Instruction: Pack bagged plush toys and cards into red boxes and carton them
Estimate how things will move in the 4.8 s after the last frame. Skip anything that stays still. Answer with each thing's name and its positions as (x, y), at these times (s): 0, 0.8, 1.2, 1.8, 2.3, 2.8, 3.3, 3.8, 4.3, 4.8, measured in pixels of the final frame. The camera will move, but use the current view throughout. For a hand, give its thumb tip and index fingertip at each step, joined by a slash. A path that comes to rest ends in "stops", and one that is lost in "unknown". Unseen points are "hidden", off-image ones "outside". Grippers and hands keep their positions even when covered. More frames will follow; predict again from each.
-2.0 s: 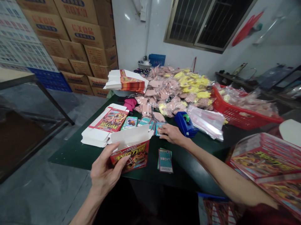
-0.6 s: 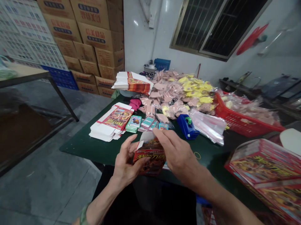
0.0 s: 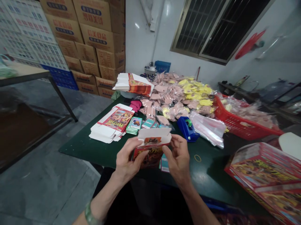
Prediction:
red printed toy box: (150, 150) (152, 156) (152, 158) (149, 159) (153, 148) (152, 147) (153, 146) (153, 147) stops
left hand: (142, 153)/(139, 143) (139, 143)/(142, 145) (144, 150)/(147, 145) (145, 159)/(145, 152) (150, 148)/(148, 147) (150, 148)/(147, 146) (150, 146)/(147, 145) (150, 149)/(151, 143) (149, 149)/(155, 139) (149, 147)/(154, 138)
right hand: (166, 147)/(172, 135) (170, 154)/(169, 151) (166, 156)/(165, 150) (164, 165)/(163, 158) (201, 132)/(200, 133) (199, 128)/(198, 129) (193, 137)/(193, 140) (156, 145)/(155, 156) (156, 150)/(154, 158) (170, 158)/(168, 168)

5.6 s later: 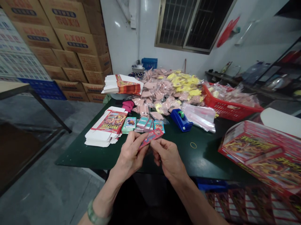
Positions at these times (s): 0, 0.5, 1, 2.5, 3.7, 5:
red printed toy box: (151, 138) (150, 141) (197, 166) hidden hidden hidden
red printed toy box: (110, 122) (110, 122) (110, 122) (111, 124) (142, 138) (152, 138)
left hand: (146, 144)/(151, 133) (151, 139)/(150, 133) unknown
right hand: (150, 141)/(155, 151) (140, 155)/(143, 167) (207, 174)/(205, 152) (140, 122)/(136, 122) (158, 123)/(164, 116) (162, 133)/(166, 123)

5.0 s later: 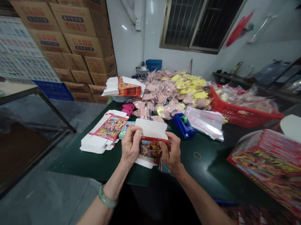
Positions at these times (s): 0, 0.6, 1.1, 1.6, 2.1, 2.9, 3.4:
red printed toy box: (150, 146) (151, 144) (158, 152) (167, 155) (159, 149) (152, 154) (152, 157)
left hand: (138, 132)/(139, 129) (139, 132)/(138, 132) (147, 139)/(147, 136) (146, 148)/(154, 144) (147, 151)/(140, 140) stops
right hand: (161, 143)/(165, 132) (166, 134)/(164, 131) (166, 137)/(165, 136) (172, 145)/(169, 143) (195, 129)/(194, 125) (195, 124)/(194, 124) (192, 135)/(192, 139)

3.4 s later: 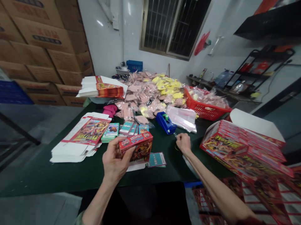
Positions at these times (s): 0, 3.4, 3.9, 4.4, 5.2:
red printed toy box: (137, 150) hidden (141, 168) (141, 186) (139, 178)
bagged white plush toy: hidden (144, 109) (133, 143) (144, 148) (154, 149)
right hand: (172, 131)/(172, 134) (152, 107)/(150, 112) (141, 143)/(130, 131) (145, 149)/(140, 145) (160, 146)/(160, 138)

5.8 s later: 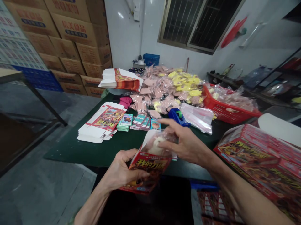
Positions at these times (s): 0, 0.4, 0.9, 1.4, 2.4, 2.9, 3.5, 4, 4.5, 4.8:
red printed toy box: (148, 166) (141, 160) (133, 138) (114, 137) (114, 136) (114, 137) (114, 138) (116, 140) (142, 150) (143, 152)
bagged white plush toy: (159, 144) (145, 140) hidden hidden hidden hidden hidden hidden (139, 150) (139, 151)
bunch of picture cards: hidden hidden (163, 151) (165, 151) (173, 136) (160, 126) (158, 127) (162, 130) (172, 136) (161, 139)
left hand: (149, 175)/(147, 164) (146, 167)/(143, 157) (133, 145)/(128, 140) (117, 145)/(112, 142) (117, 144)/(112, 141) (116, 144)/(112, 142) (116, 145)/(112, 143) (119, 146)/(115, 144) (140, 159)/(137, 153) (141, 163)/(140, 156)
right hand: (159, 144)/(155, 129) (149, 146)/(144, 137) (158, 130)/(151, 123) (164, 153)/(166, 149) (175, 140)/(171, 142) (157, 130)/(154, 125) (154, 133)/(153, 129) (166, 127)/(170, 134) (176, 136)/(183, 126) (169, 142)/(166, 139)

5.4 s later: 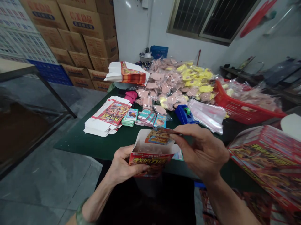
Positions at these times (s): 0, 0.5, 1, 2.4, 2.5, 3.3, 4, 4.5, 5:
red printed toy box: (151, 156) (151, 154) (145, 134) (143, 142) (144, 142) (142, 142) (140, 146) (144, 139) (156, 139)
bunch of picture cards: (160, 136) (152, 147) (146, 124) hidden hidden hidden hidden hidden hidden
left hand: (147, 166)/(149, 156) (150, 165)/(150, 156) (145, 137)/(127, 118) (133, 137)/(129, 136) (133, 137)/(130, 135) (134, 142)/(129, 141) (146, 157)/(143, 139) (143, 141)/(143, 132) (157, 142)/(150, 128)
right hand: (175, 135)/(175, 133) (158, 156)/(158, 149) (168, 132)/(181, 118) (159, 141)/(156, 137) (158, 141)/(156, 136) (155, 146)/(152, 144) (149, 153)/(151, 145) (153, 145)/(158, 134) (196, 117)/(197, 119)

